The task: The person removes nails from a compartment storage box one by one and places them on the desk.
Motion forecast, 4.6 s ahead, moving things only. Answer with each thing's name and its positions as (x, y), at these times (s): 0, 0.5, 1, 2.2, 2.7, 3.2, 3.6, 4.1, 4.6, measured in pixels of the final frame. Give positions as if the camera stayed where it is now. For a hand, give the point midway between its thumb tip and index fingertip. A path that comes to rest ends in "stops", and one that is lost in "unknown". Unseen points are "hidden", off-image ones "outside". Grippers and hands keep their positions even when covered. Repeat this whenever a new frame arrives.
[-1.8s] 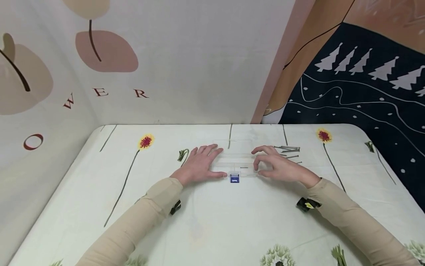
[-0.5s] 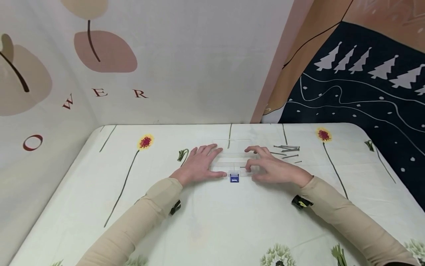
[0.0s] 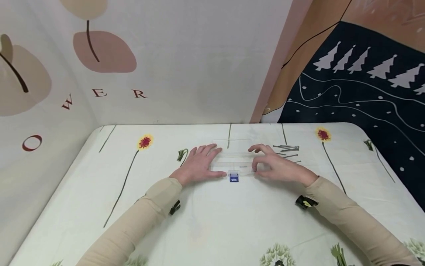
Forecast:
short thin nail: (254, 171) (258, 168) (279, 160) (294, 160) (291, 161) hidden hidden hidden (292, 161)
right hand: (250, 174) (255, 167) (274, 160) (292, 158) (288, 160) (281, 161) (269, 163) (253, 168) (245, 174)

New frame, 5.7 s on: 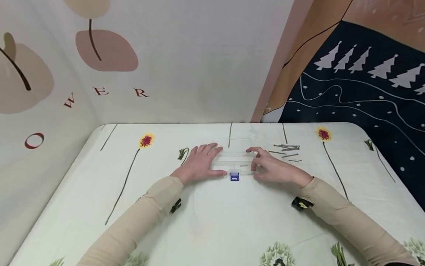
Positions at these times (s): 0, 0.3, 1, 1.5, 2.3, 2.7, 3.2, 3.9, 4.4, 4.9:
short thin nail: (252, 169) (252, 170) (252, 170) (252, 170) (256, 166) (267, 160) (292, 156) (303, 158) stops
right hand: (249, 176) (249, 175) (249, 173) (248, 174) (252, 167) (264, 162) (288, 156) (300, 158) (298, 156) (282, 159)

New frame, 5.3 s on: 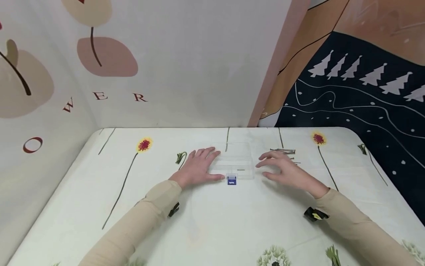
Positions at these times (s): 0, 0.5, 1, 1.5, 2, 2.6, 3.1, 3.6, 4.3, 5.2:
short thin nail: (241, 170) (241, 170) (241, 170) (241, 170) (247, 168) (251, 169) (252, 169) (250, 171) (248, 171) (240, 172)
right hand: (255, 171) (238, 174) (236, 176) (240, 176) (244, 173) (248, 171) (249, 169) (249, 170) (246, 177) (242, 174)

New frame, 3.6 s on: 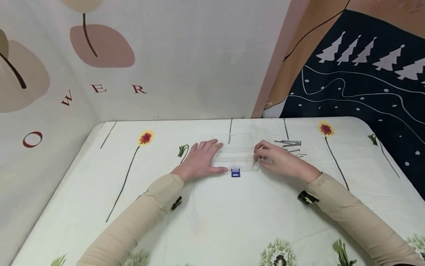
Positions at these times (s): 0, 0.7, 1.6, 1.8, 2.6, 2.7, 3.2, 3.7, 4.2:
short thin nail: (253, 164) (251, 164) (243, 166) (247, 167) (248, 168) (248, 168) (248, 168) (247, 168) hidden
right hand: (253, 163) (250, 170) (245, 168) stops

